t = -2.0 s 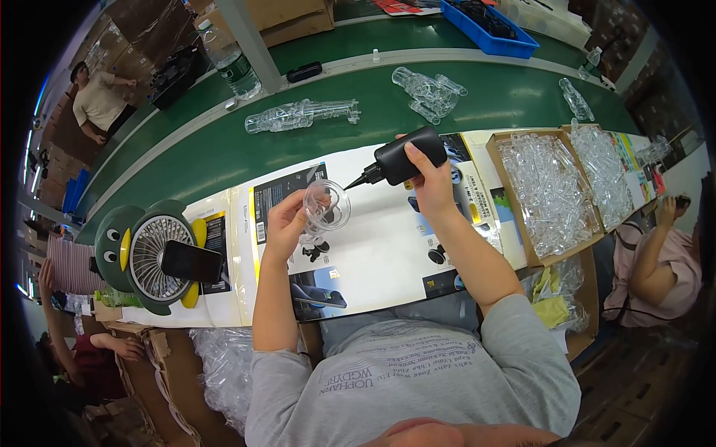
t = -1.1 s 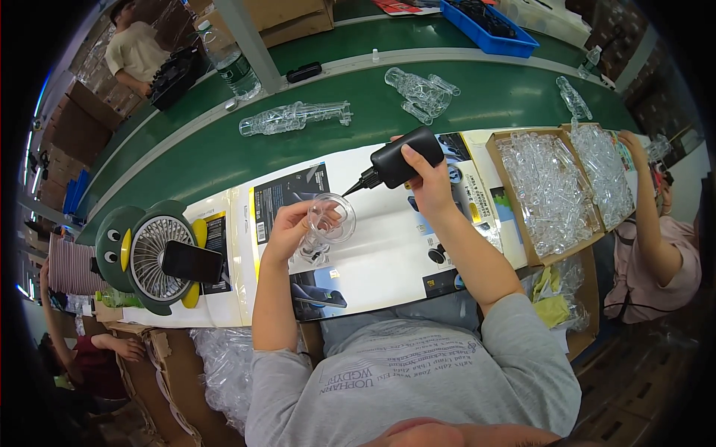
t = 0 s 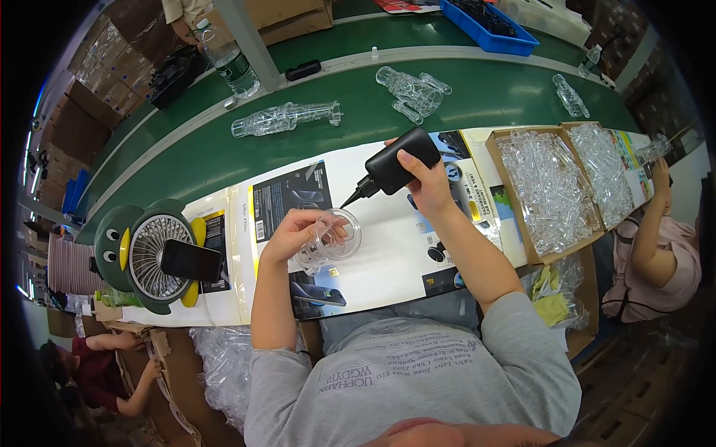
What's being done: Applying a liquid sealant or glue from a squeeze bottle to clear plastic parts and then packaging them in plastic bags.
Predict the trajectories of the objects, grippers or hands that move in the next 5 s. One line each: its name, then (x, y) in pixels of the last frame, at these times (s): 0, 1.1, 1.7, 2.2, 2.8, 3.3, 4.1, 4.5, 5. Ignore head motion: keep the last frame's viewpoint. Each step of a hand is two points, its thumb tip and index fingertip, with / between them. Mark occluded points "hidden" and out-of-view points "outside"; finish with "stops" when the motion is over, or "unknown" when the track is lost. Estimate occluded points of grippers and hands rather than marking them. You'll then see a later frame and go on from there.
black squeeze glue bottle: (401, 162) (395, 171) (405, 141) (365, 171) stops
clear flanged plastic tube: (329, 238) (337, 249) (303, 205) (309, 192) (389, 119) (391, 89) (328, 241) (342, 212) (353, 238)
clear plastic body with side tubes: (412, 92) (412, 92) (412, 92) (412, 92) (412, 92) (383, 91) (326, 190) (259, 199) (262, 213)
left hand: (325, 224)/(342, 223) (334, 236)/(350, 236) (291, 187)/(305, 179) (291, 184)/(299, 170) (302, 184)/(299, 163) (296, 184)/(301, 170) (261, 181)/(284, 169) (212, 197)/(231, 178) (217, 195)/(239, 177)
right hand: (400, 154)/(394, 141) (393, 167)/(387, 148) (406, 138)/(404, 127) (377, 169)/(358, 152) (377, 128)/(376, 121) (380, 89)/(379, 96) (350, 243)/(327, 220) (346, 240)/(342, 206) (348, 241)/(339, 231)

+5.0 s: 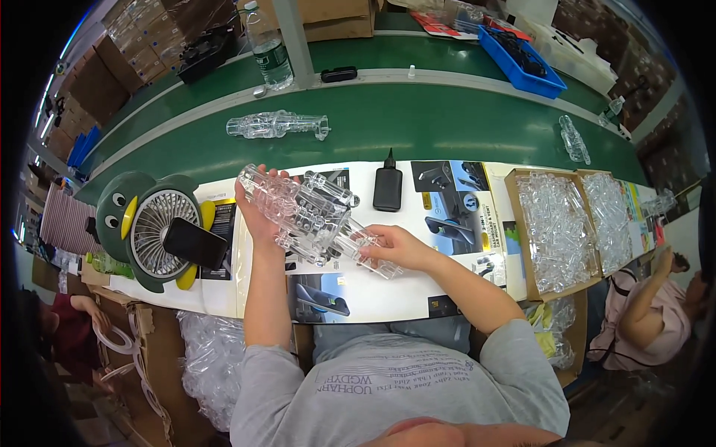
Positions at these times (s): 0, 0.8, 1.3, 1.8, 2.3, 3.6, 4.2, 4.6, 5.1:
clear flanged plastic tube: (367, 249) (381, 217) (377, 228) (378, 227) (373, 236) (379, 238) (388, 260) (394, 260) (401, 280)
clear plastic body with side tubes: (298, 210) (282, 163) (280, 193) (294, 188) (304, 199) (309, 202) (375, 274) (382, 270) (405, 311)
left hand: (237, 181)/(263, 167) (233, 178)/(249, 166) (232, 180)/(254, 166) (246, 174)/(261, 165) (256, 173)/(265, 162) (265, 183)/(253, 164) (294, 276)/(270, 203) (302, 260)/(278, 191) (328, 320)/(288, 230)
right hand: (363, 252)/(354, 241) (379, 221)/(372, 206) (377, 231)/(366, 215) (374, 231)/(368, 219) (370, 242)/(362, 226) (368, 253)/(363, 219) (360, 274)/(356, 236) (366, 269)/(359, 232) (360, 286)/(353, 248)

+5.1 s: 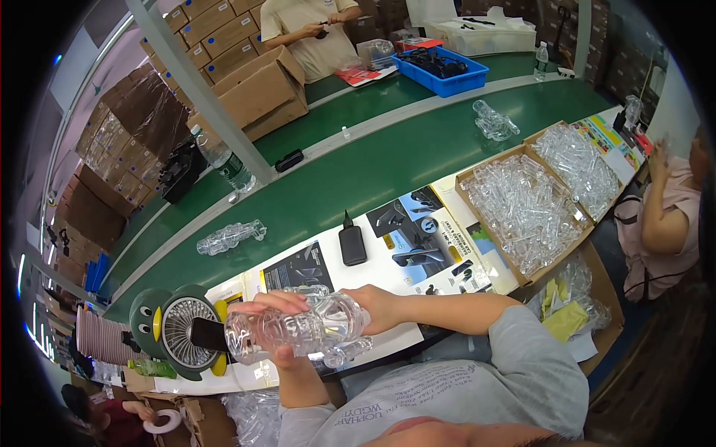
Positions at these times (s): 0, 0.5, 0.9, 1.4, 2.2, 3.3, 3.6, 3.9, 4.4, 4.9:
black squeeze glue bottle: (352, 244) (352, 244) (352, 244) (352, 244) (352, 244) (356, 246) (357, 247) (345, 230) (380, 228) (392, 218)
clear flanged plastic tube: (356, 316) (358, 310) (345, 273) (395, 162) (398, 156) (363, 172) stops
clear plastic body with side tubes: (295, 329) (295, 324) (282, 264) (352, 162) (360, 172) (324, 190) stops
left hand: (290, 354)/(253, 302) (277, 353)/(252, 298) (239, 286)/(226, 250) (309, 253)/(300, 246) (312, 252)/(305, 247) (308, 251)/(304, 247) (308, 251)/(304, 247) (307, 252)/(303, 248) (308, 255)/(306, 251) (242, 310)/(253, 311)
right hand: (349, 333)/(331, 304) (350, 326)/(333, 295) (349, 288)/(341, 252) (397, 176)/(398, 150) (397, 159)/(390, 149) (355, 245)/(343, 248) (355, 245)/(347, 246) (357, 236)/(342, 217) (388, 208)/(382, 205) (403, 198)/(394, 197)

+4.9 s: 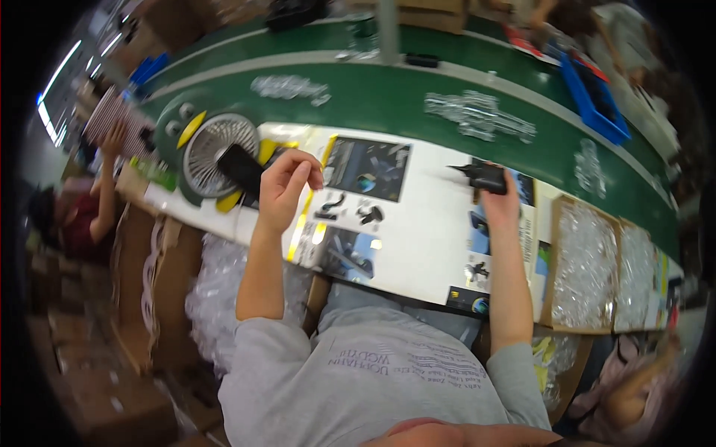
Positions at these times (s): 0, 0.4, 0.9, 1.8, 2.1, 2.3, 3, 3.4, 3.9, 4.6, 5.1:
black squeeze glue bottle: (486, 178) (486, 178) (476, 182) (474, 190) stops
clear flanged plastic tube: hidden hidden hidden (362, 236) (390, 228) (366, 233) (338, 210) (389, 187) (331, 177) stops
clear plastic bag: hidden hidden hidden (356, 237) (381, 235) (362, 246) (367, 243) (400, 242) (440, 246) (392, 274) (415, 289)
clear flanged plastic tube: hidden hidden hidden hidden hidden hidden hidden hidden hidden (239, 244) (402, 241)
clear plastic bag: hidden hidden hidden hidden hidden hidden hidden hidden hidden (239, 243) (386, 242)
left hand: (306, 164)/(316, 171) (254, 272)/(254, 269) (246, 259)/(240, 259) (362, 252)/(345, 214) (351, 241)/(354, 237) (342, 252)/(344, 246) (300, 201)/(302, 195) (352, 185)/(349, 178) (275, 198)/(270, 193) (202, 247)/(204, 252) (335, 251)/(336, 244)
right hand: (507, 171)/(499, 163) (505, 170)/(493, 162) (483, 173)/(491, 166) (370, 252)/(376, 221) (389, 244)/(395, 215) (376, 257)/(380, 238) (410, 255)/(412, 251) (432, 253)/(435, 252) (472, 235)/(478, 239) (393, 255)/(386, 233) (410, 256)/(418, 236)

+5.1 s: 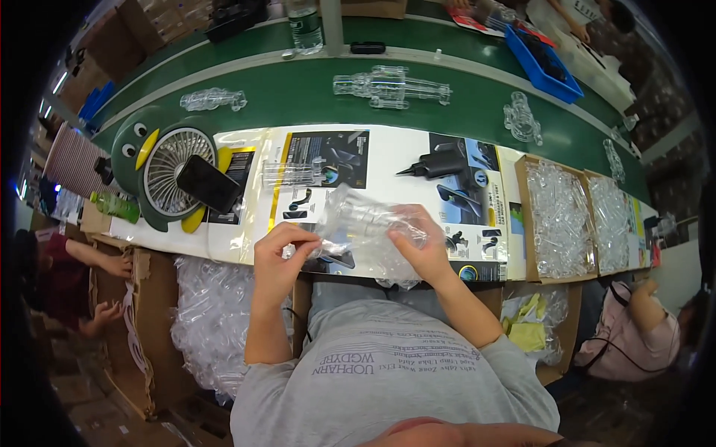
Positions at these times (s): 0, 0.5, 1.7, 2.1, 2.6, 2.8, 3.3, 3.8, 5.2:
black squeeze glue bottle: (441, 164) (441, 164) (441, 164) (441, 164) (441, 164) (441, 164) (434, 169) (469, 118) (545, 148)
clear plastic bag: (401, 269) hidden (538, 290) hidden hidden hidden hidden hidden hidden
clear flanged plastic tube: (378, 223) (387, 207) (324, 212) (313, 205) (310, 205) (312, 207) (284, 225) (345, 144) (435, 149)
clear plastic bag: (362, 228) (363, 208) (506, 278) (543, 297) (562, 301) stops
left hand: (313, 246)/(313, 238) (285, 217)/(281, 205) (326, 222)/(328, 197) (308, 210)/(295, 187) (296, 229)/(275, 197) (296, 226)/(282, 197) (281, 222)/(254, 177) (354, 149)/(340, 108) (448, 159)/(446, 127)
right hand: (389, 237)/(393, 216) (397, 227)/(416, 188) (599, 245)/(598, 243) (553, 315)/(557, 312) (501, 321)/(510, 316) (515, 313)/(509, 307) (452, 179)/(437, 154) (468, 133)/(476, 119) (585, 137)/(561, 132)

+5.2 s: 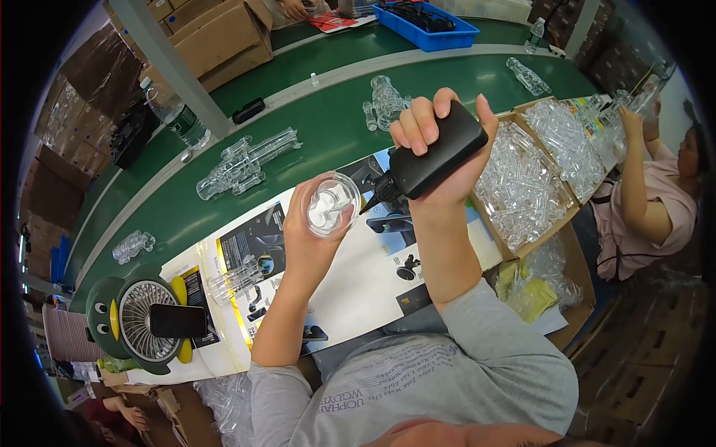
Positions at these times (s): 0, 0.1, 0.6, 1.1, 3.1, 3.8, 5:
black squeeze glue bottle: (436, 152) (438, 155) (437, 158) (446, 153) (458, 149) (459, 150) (457, 155)
clear flanged plastic tube: (331, 207) (331, 207) (331, 210) (334, 213) (342, 212) (344, 220) (351, 244)
left hand: (350, 208)/(330, 178) (350, 209)/(330, 178) (350, 210)/(329, 181) (353, 214)/(334, 183) (346, 237)/(329, 191) (333, 220)/(333, 191) (339, 232)/(355, 215)
right hand: (485, 100)/(448, 117) (485, 102)/(449, 122) (481, 104)/(450, 127) (488, 104)/(460, 124) (504, 102)/(472, 118) (503, 103)/(473, 120) (497, 102)/(472, 128)

